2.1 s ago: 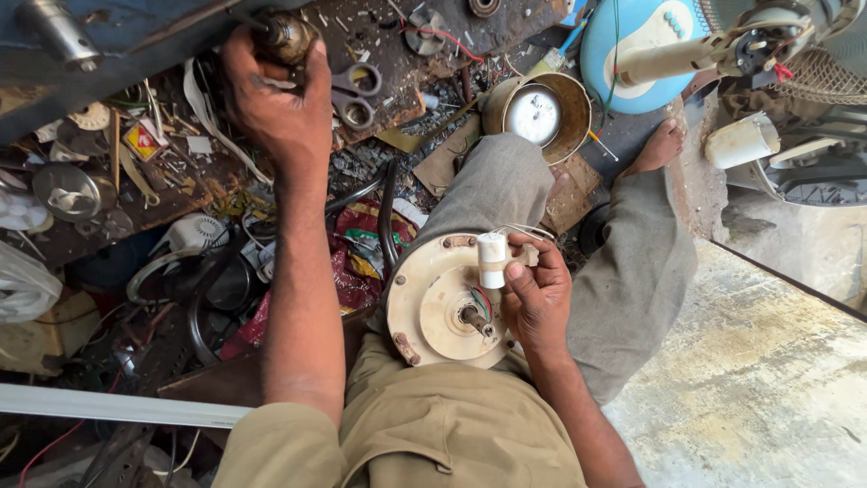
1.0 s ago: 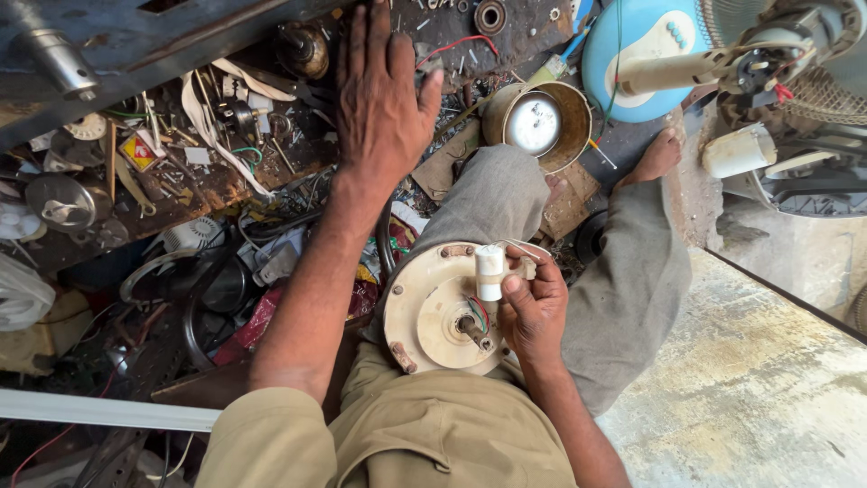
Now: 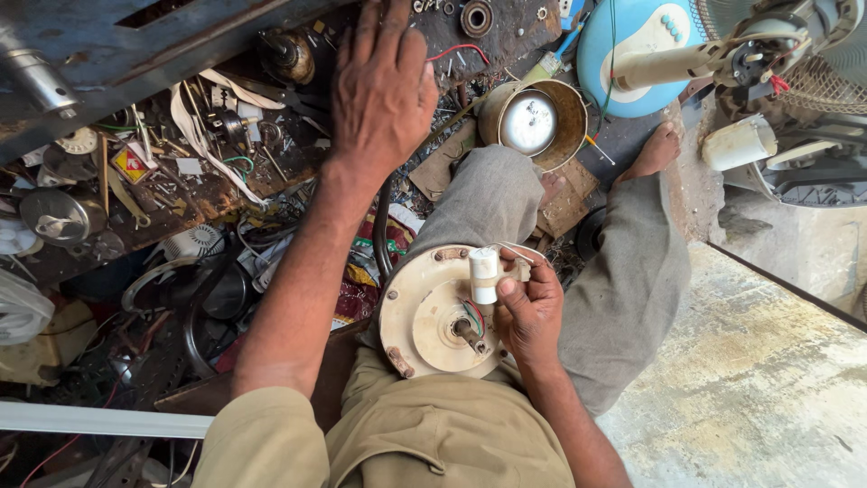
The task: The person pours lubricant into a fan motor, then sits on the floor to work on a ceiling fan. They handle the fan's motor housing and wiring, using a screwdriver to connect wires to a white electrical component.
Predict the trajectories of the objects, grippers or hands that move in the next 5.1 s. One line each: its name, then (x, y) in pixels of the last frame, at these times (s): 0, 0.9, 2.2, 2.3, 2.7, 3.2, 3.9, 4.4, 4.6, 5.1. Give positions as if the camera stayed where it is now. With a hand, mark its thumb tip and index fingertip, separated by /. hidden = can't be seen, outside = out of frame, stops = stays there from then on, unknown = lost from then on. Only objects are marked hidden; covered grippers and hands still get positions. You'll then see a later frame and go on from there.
white cylindrical capacitor with clamp and wires: (484, 275) (479, 273) (458, 271) (458, 283) (457, 298) (473, 332) (441, 382) (448, 384) (440, 378) (433, 332)
left hand: (425, 65)/(409, 48) (377, 27)/(372, 9) (458, 322)/(450, 313) (457, 334)/(458, 337) (460, 354)/(468, 341) (485, 369)/(494, 370) (449, 408)/(460, 409) (452, 418)/(465, 400) (448, 409)/(457, 397) (435, 355)/(442, 338)
right hand: (507, 284)/(509, 252) (502, 284)/(507, 253) (481, 298)/(484, 270) (476, 318)/(480, 286) (472, 342)/(482, 306) (488, 370)/(507, 335) (464, 414)/(472, 385) (461, 412)/(478, 404) (470, 402)/(478, 387) (465, 347)/(484, 334)

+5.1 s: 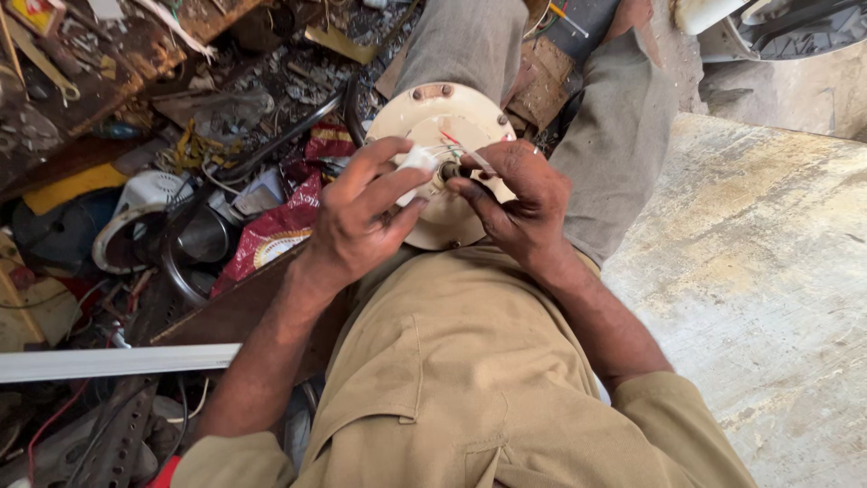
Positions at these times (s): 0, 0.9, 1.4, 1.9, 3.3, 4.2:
cream round ceiling fan motor housing: (442, 165) (442, 165) (444, 177) (446, 178) (453, 186) (453, 186)
white cylindrical capacitor with clamp and wires: (415, 171) (443, 153) (457, 148) (457, 159) (453, 156) (455, 163)
left hand: (422, 204)/(424, 171) (458, 195)/(443, 163) (456, 187)/(451, 159) (460, 195)/(455, 167) (456, 188)/(448, 163) (455, 187)/(444, 159)
right hand: (452, 182)/(469, 157) (495, 192)/(503, 148) (482, 192)/(496, 159) (481, 201)/(499, 167) (493, 179)/(510, 141) (495, 176)/(493, 146)

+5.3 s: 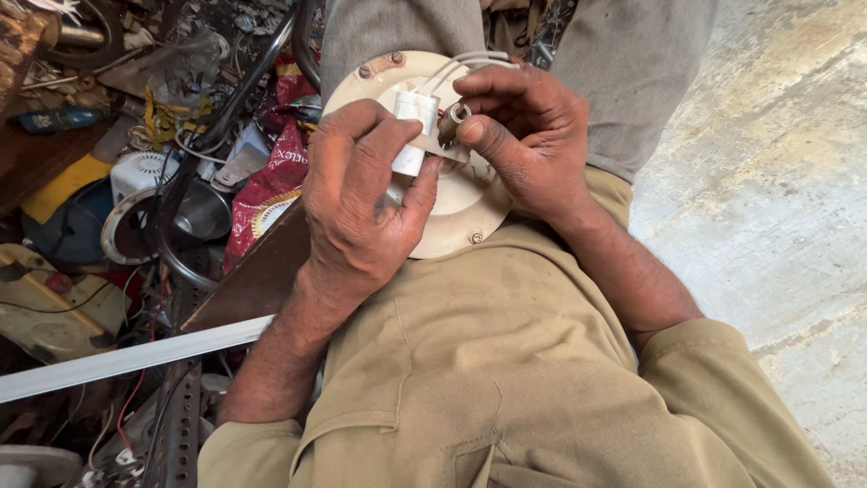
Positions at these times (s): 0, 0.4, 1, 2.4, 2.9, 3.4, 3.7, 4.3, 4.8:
cream round ceiling fan motor housing: (423, 155) (424, 154) (425, 140) (431, 87) (431, 89) (421, 89) (426, 120) (428, 114) (420, 120)
white cylindrical capacitor with clamp and wires: (413, 131) (410, 123) (421, 104) (438, 19) (439, 20) (444, 16) (445, 62) (459, 62) (453, 70)
blue-handled screwdriver: hidden hidden hidden hidden hidden hidden outside (274, 261) (369, 222)
left hand: (433, 167)/(409, 122) (433, 161)/(405, 114) (431, 144)/(414, 67) unknown
right hand: (467, 132)/(470, 85) (455, 176)/(466, 98) (457, 131)/(468, 61) (460, 55)/outside (460, 57)/outside (459, 58)/(482, 14) (467, 101)/(489, 49) (476, 109)/(502, 54) (467, 127)/(497, 61)

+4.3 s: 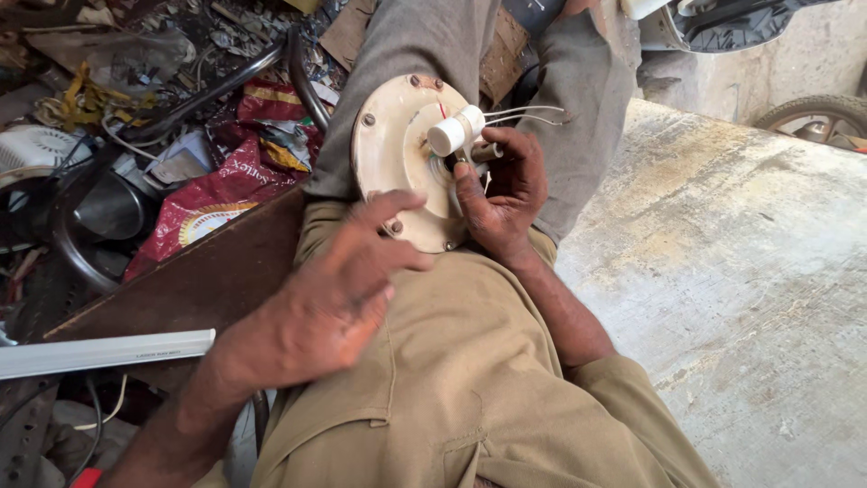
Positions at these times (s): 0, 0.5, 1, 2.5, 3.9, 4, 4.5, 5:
white cylindrical capacitor with clamp and wires: (457, 130) (454, 134) (453, 135) (449, 136) (438, 134) stops
blue-handled screwdriver: (312, 236) (370, 231) (389, 200) (405, 193) (390, 180) (405, 176) stops
left hand: (380, 288)/(405, 250) (377, 251)/(382, 217) (379, 224)/(379, 200) (372, 222)/(385, 191) (354, 211)/(390, 178) (363, 208)/(393, 172) (368, 209)/(398, 181) (373, 187)/(400, 166)
right hand: (461, 167)/(490, 132) (454, 178)/(488, 136) (453, 178)/(489, 137) (448, 179)/(480, 139) (439, 174)/(468, 132) stops

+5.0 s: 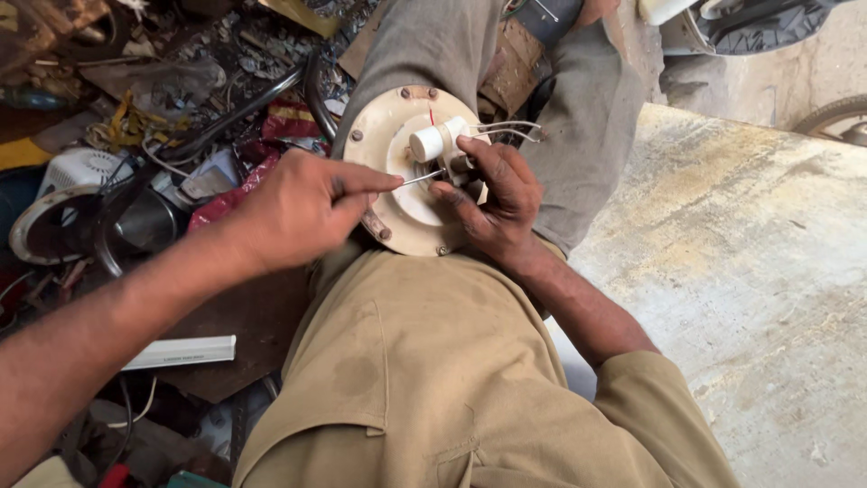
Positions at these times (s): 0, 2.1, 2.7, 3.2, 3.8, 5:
cream round ceiling fan motor housing: (415, 171) (420, 171) (425, 173) (424, 180) (427, 180) (433, 175)
white cylindrical capacitor with clamp and wires: (439, 140) (433, 152) (458, 143) (448, 148) (444, 149) (476, 156)
blue-handled screwdriver: (393, 186) hidden outside outside outside hidden
left hand: (372, 195)/(398, 175) outside (459, 198)/(469, 114) (436, 208)/(464, 136) (430, 208)/(461, 136) (479, 222)/(491, 207)
right hand: (438, 188)/(466, 141) (468, 172)/(464, 134) (459, 174)/(474, 149) (459, 196)/(480, 162) (452, 184)/(496, 152) (508, 228)/(535, 186)

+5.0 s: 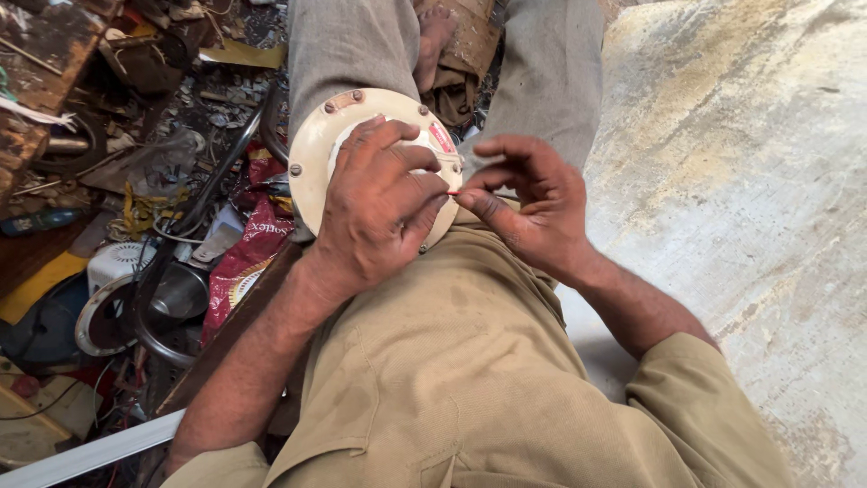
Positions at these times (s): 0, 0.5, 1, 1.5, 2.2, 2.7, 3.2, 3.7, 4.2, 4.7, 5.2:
white cylindrical capacitor with clamp and wires: (410, 140) (411, 138) (423, 145) (421, 149) (423, 152) (424, 164) (425, 159) (422, 170) stops
left hand: (438, 204)/(441, 186) (433, 203)/(432, 191) (420, 176)/(417, 158) (438, 207)/(448, 194) (441, 202)/(454, 175) (434, 227)/(445, 207) (425, 202)/(433, 178) (419, 203)/(425, 185) (416, 222)/(422, 203) (424, 228)/(422, 214) (430, 224)/(432, 214)
right hand: (471, 200)/(485, 148) (460, 213)/(469, 150) (470, 199)/(475, 159) (500, 172)/(489, 144) (447, 201)/(446, 166) (453, 203)/(461, 168) (452, 196)/(469, 180) (436, 229)/(432, 212) (437, 220)/(440, 206) (442, 225)/(444, 215) (448, 216)/(447, 214)

